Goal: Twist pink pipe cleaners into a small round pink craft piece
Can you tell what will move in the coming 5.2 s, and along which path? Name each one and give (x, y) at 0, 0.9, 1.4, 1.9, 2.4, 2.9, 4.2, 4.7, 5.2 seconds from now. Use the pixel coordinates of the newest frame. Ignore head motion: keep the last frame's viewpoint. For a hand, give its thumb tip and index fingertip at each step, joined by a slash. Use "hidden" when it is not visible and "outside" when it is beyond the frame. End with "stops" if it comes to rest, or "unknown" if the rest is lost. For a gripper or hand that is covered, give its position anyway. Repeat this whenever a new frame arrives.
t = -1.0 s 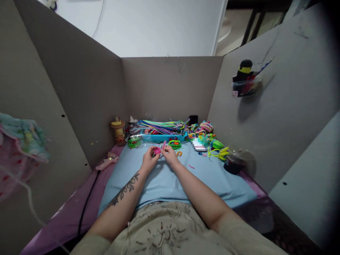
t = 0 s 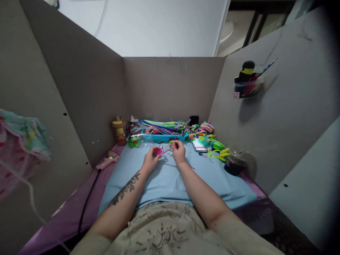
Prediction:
round pink and white pipe cleaner craft piece: (158, 152) (160, 153) (158, 151) (156, 150) (141, 146) (154, 149) stops
left hand: (161, 155)/(159, 149) (161, 156)/(162, 151) (159, 154)/(159, 148) (158, 153)/(157, 147) (146, 146)/(140, 143) (158, 151)/(153, 146) (159, 154)/(157, 148) (159, 156)/(159, 150) (159, 154)/(157, 148)
right hand: (174, 145)/(172, 144) (167, 148)/(167, 150) (161, 153)/(164, 149) (162, 153)/(163, 149) (158, 167)/(153, 161) (164, 149)/(162, 148) (162, 151)/(160, 150) (161, 152)/(162, 154) (162, 152)/(160, 150)

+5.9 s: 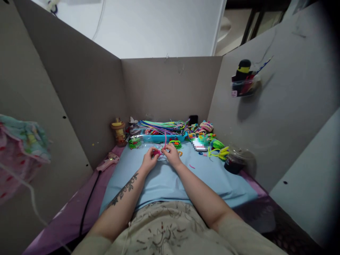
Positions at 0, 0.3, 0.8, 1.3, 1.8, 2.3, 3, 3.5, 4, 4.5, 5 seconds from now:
left hand: (159, 155)/(159, 151) (158, 155)/(158, 150) (154, 151)/(153, 147) (160, 153)/(159, 150) (160, 153)/(159, 150) (161, 153)/(158, 151) (161, 154)/(159, 152) (160, 155)/(159, 152) (161, 155)/(159, 153) (162, 155)/(161, 154) (162, 157)/(162, 155)
right hand: (163, 149)/(162, 150) (161, 151)/(162, 151) (164, 147)/(164, 150) (162, 148)/(162, 150) (164, 147)/(164, 149) (168, 146)/(168, 142) (172, 146)/(170, 145) (169, 146)/(168, 146) (170, 146)/(168, 145) (166, 148)/(167, 148) (170, 146)/(169, 146)

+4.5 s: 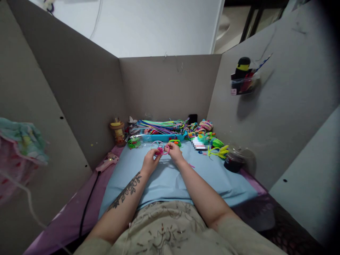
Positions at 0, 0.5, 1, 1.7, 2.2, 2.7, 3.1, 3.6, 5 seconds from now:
round pink and white pipe cleaner craft piece: (160, 151) (161, 152) (158, 150) (158, 150) (155, 149) (138, 146) (154, 148) (157, 150) (158, 151)
left hand: (161, 155)/(160, 153) (162, 156)/(161, 155) (159, 154)/(158, 152) (159, 154)/(158, 153) (157, 152)/(156, 151) (143, 146)/(140, 146) (157, 151)/(155, 149) (159, 153)/(157, 151) (159, 155)/(158, 153)
right hand: (165, 148)/(166, 148) (169, 146)/(169, 145) (162, 151)/(162, 149) (160, 155)/(161, 149) (161, 153)/(161, 146) (157, 166)/(150, 159) (162, 149)/(161, 150) (163, 149)/(161, 150) (161, 151)/(162, 154)

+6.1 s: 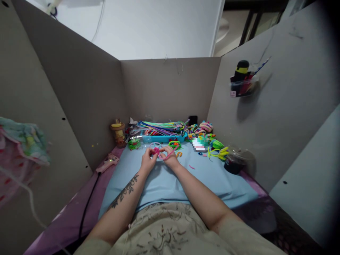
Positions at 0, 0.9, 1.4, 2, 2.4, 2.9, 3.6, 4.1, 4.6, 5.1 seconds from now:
right hand: (161, 154)/(160, 152) (162, 151)/(161, 151) (165, 150)/(164, 150) (163, 152)/(164, 153) (164, 150)/(163, 152) (164, 149)/(164, 151) (161, 151)/(163, 154) (161, 151)/(162, 153) (168, 149)/(169, 146) (169, 148)/(168, 147)

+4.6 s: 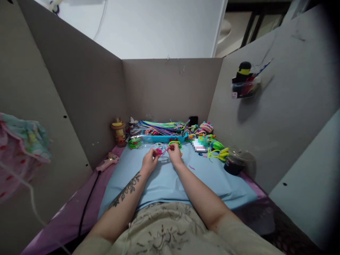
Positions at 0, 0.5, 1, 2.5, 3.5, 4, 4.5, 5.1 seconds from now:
round pink and white pipe cleaner craft piece: (159, 152) (159, 152) (156, 151) (158, 151) (158, 151) (156, 150) (151, 148) (153, 148)
left hand: (158, 156)/(157, 155) (158, 156)/(157, 155) (156, 155)/(155, 154) (157, 155)/(157, 155) (158, 155)/(156, 155) (157, 154)/(154, 153) (153, 150)/(150, 151) (155, 151)/(152, 152)
right hand: (169, 149)/(170, 146) (169, 147)/(169, 147) (167, 148)/(166, 147) (164, 150)/(165, 151) (161, 154)/(162, 151) (162, 154)/(162, 148) (157, 160)/(156, 156) (160, 153)/(160, 153)

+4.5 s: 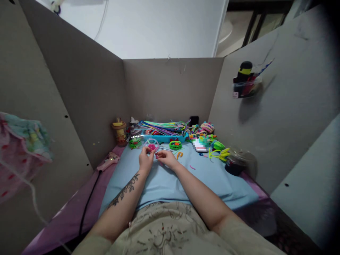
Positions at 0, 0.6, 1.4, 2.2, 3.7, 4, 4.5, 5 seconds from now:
round pink and white pipe cleaner craft piece: (152, 147) (153, 148) (158, 150) (158, 151) (154, 149) (159, 151) (161, 153) (161, 154)
left hand: (154, 150)/(151, 151) (155, 151)/(152, 152) (159, 153)/(156, 153) (158, 154)/(156, 154) (156, 151)/(152, 151) (160, 154)/(157, 154) stops
right hand: (158, 160)/(156, 155) (161, 152)/(160, 152) (162, 150)/(162, 151) (160, 152)/(160, 152) (160, 152)/(160, 153) (165, 149)/(165, 150) (165, 149)/(166, 150) (164, 149)/(163, 153)

